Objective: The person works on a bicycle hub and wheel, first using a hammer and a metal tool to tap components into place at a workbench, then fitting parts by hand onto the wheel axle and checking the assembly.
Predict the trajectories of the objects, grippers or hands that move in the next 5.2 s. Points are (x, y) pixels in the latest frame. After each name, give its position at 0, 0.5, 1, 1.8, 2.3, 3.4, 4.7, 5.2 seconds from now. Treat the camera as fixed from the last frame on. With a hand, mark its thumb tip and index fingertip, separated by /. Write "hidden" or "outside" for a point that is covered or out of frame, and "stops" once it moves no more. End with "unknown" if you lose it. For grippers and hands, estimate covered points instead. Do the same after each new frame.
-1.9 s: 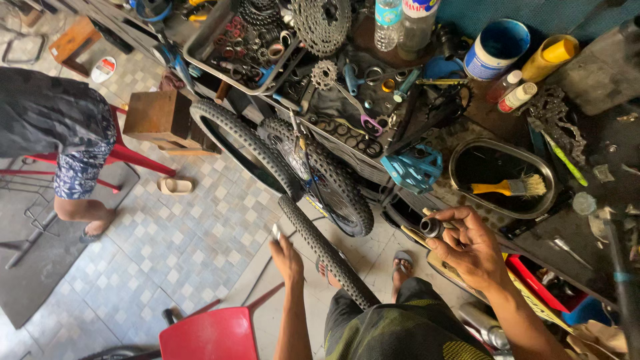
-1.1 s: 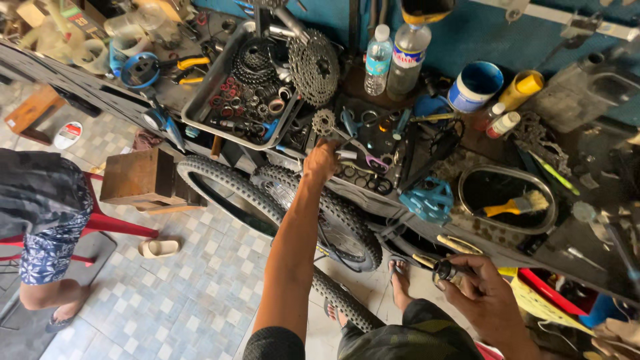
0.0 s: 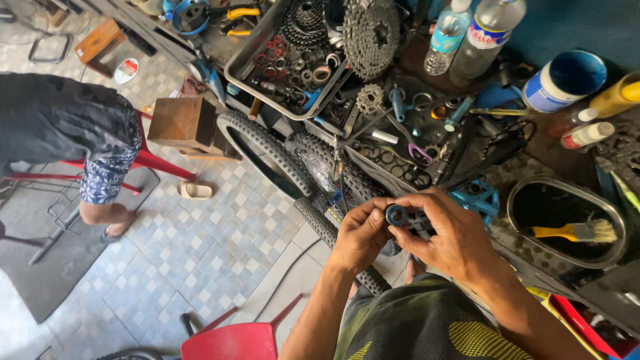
black cylindrical hub part: (412, 219) (401, 231) (395, 236) (382, 234) (368, 232) (401, 222) (402, 201) (406, 199)
blue-sealed ring bearing: (395, 214) (387, 228) (383, 232) (377, 231) (368, 229) (404, 219) (402, 198) (407, 196)
left hand: (375, 212)/(395, 205) (369, 218)/(383, 221) (365, 209)/(385, 227) (364, 229)/(375, 215) (375, 238)/(374, 219) (417, 232)/(417, 209) (437, 198)/(417, 200) (442, 193)/(421, 199)
right hand: (394, 227)/(403, 200) (387, 245)/(395, 215) (379, 247)/(391, 218) (376, 243)/(376, 218) (402, 144)/(398, 143) outside (630, 228)/outside (620, 292)/(639, 283)

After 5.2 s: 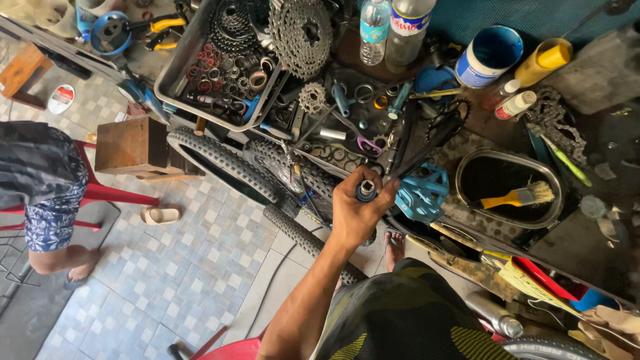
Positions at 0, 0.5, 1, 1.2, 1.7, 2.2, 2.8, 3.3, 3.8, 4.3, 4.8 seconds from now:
black cylindrical hub part: (365, 194) (373, 189) (372, 177) (364, 177) (366, 176) (367, 184) (368, 194) (365, 183) (376, 198) stops
blue-sealed ring bearing: (366, 191) (374, 186) (373, 174) hidden hidden hidden hidden hidden (384, 193) stops
chrome socket: (367, 187) (376, 181) (377, 172) (375, 172) (370, 172) (369, 181) (369, 191) (366, 180) (389, 190) (388, 187) (389, 182)
black-handled hammer: hidden hidden (521, 203) (427, 213) (443, 206) (436, 206) (444, 214) (460, 202) (399, 205) (398, 201) (401, 197)
left hand: (399, 184)/(380, 192) (403, 180)/(388, 186) (396, 166)/(384, 171) (387, 173)/(376, 165) (386, 174)/(377, 166) (390, 175)/(380, 164) (388, 184)/(376, 177) (383, 172)/(371, 176) (402, 207)/(374, 165) (397, 209)/(385, 178) (394, 215)/(392, 182)
right hand: (574, 243)/(589, 233) (586, 233)/(606, 226) (496, 219)/(513, 194) (432, 220)/(444, 186) (445, 221)/(456, 194) (450, 231)/(460, 197) (444, 225)/(461, 196) (464, 222)/(470, 206) (390, 207)/(392, 176) (392, 199)/(387, 181) (396, 190)/(392, 177)

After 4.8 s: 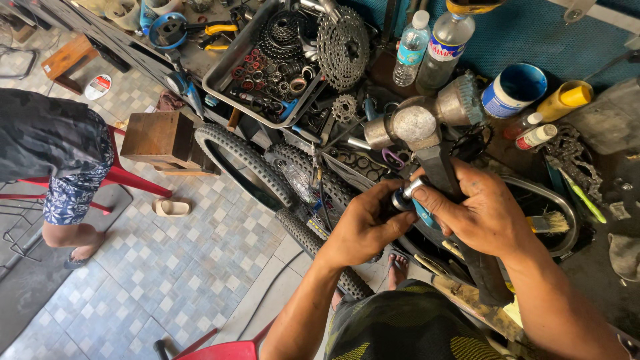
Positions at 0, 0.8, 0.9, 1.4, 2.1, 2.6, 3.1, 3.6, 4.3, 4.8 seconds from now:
black cylindrical hub part: (396, 202) (398, 201) (397, 200) (401, 199) (409, 205) (390, 201) (368, 209) (328, 243) (319, 246) (348, 204)
blue-sealed ring bearing: (401, 198) (405, 197) (404, 196) (410, 193) (419, 196) hidden hidden hidden hidden hidden
chrome socket: (412, 188) (418, 189) (418, 188) (424, 185) (430, 181) (428, 185) (391, 189) (323, 219) (303, 228) (324, 182)
black-handled hammer: (441, 180) (446, 183) (446, 183) (448, 177) (452, 176) (445, 177) (406, 181) (399, 146) (388, 141) (388, 141)
left hand: (413, 219)/(414, 190) (409, 217)/(397, 175) (412, 215)/(398, 175) (422, 211)/(398, 178) (434, 213)/(404, 186) (365, 173)/(384, 183) (356, 181)/(376, 187) (324, 228)/(331, 218) (304, 232)/(313, 225) (332, 184)/(340, 179)
right hand: (419, 195)/(416, 184) (417, 205)/(419, 188) (418, 209)/(420, 185) (424, 200)/(425, 176) (428, 185)/(431, 170) (422, 190)/(425, 179) (387, 195)/(390, 182) (396, 145)/(399, 113) (359, 140)/(361, 116) (351, 217)/(347, 194)

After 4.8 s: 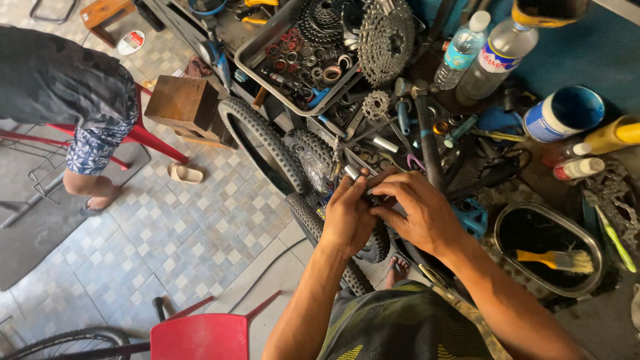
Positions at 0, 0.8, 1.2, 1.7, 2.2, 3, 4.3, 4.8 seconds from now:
black cylindrical hub part: (374, 198) (428, 204) (420, 206) (408, 208) (403, 212) (403, 226) (393, 210) (398, 212)
blue-sealed ring bearing: hidden (418, 201) (410, 203) (396, 206) (392, 211) (389, 224) (393, 197) (398, 199)
chrome socket: (352, 172) (324, 168) (375, 209) (369, 208) (364, 208) (362, 213) (359, 216) (359, 220)
left hand: (361, 175)/(369, 171) (336, 171)/(338, 165) (410, 224)/(406, 189) (391, 215)/(396, 199) (390, 217)/(386, 205) (385, 216)/(391, 215) (397, 227)/(379, 200) (402, 231)/(382, 207)
right hand: (376, 212)/(376, 188) (427, 211)/(422, 188) (428, 210)/(417, 191) (399, 229)/(403, 188) (404, 225)/(395, 192) (391, 247)/(402, 213) (391, 215)/(405, 200) (394, 222)/(415, 201)

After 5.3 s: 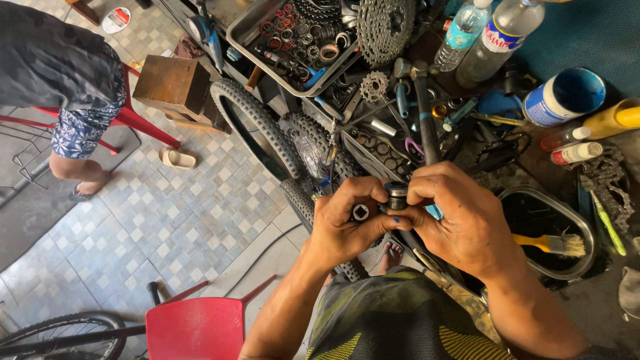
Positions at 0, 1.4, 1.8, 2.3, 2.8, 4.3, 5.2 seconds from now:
black cylindrical hub part: (397, 202) (395, 215) (390, 207) (392, 191) (352, 176) (338, 182) (348, 186)
blue-sealed ring bearing: (397, 189) (392, 205) (389, 197) (393, 181) (352, 167) (341, 174) (350, 179)
chrome socket: (360, 212) (364, 202) (359, 200) (365, 195) (343, 195) hidden hidden
left hand: (402, 220)/(381, 196) (391, 218)/(392, 199) (378, 202)/(398, 187) (384, 184)/(402, 173) (331, 168)/(355, 155) (323, 155)/(349, 175) (324, 160)/(357, 178)
right hand: (389, 214)/(411, 192) (393, 238)/(401, 206) (387, 221)/(406, 198) (386, 195)/(407, 194) (409, 125)/(422, 112) (421, 224)/(405, 194) (403, 226)/(384, 219)

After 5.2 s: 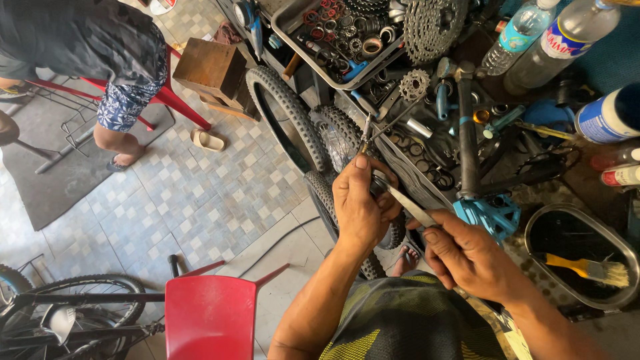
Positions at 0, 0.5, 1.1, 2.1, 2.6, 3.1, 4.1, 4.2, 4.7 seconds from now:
black cylindrical hub part: (377, 186) (375, 187) (377, 200) (379, 217) (395, 204) (404, 204) (415, 216) (416, 216) (419, 212)
blue-sealed ring bearing: (380, 179) (378, 179) (381, 193) (382, 209) (398, 196) (401, 193) (414, 204) stops
chrome socket: hidden hidden hidden hidden hidden (366, 214) (367, 232) (369, 232) (376, 231)
thin-bladed knife: (424, 218) (423, 215) (424, 221) (417, 225) (440, 228) (440, 223) (454, 242) (456, 241) (456, 235)
left hand: (356, 157)/(387, 179) (355, 159)/(387, 181) (390, 221)/(391, 191) (406, 250)/(387, 211) (416, 228)/(407, 174) (401, 210)/(396, 175) (413, 224)/(397, 211) (413, 224)/(399, 210) (411, 219)/(402, 208)
right hand: (428, 234)/(408, 224) (430, 234)/(409, 218) (430, 239)/(425, 218) (429, 239)/(420, 220) (407, 225)/(425, 200) (407, 213)/(424, 196) (418, 221)/(437, 205) (418, 219)/(438, 205) (423, 217)/(440, 205)

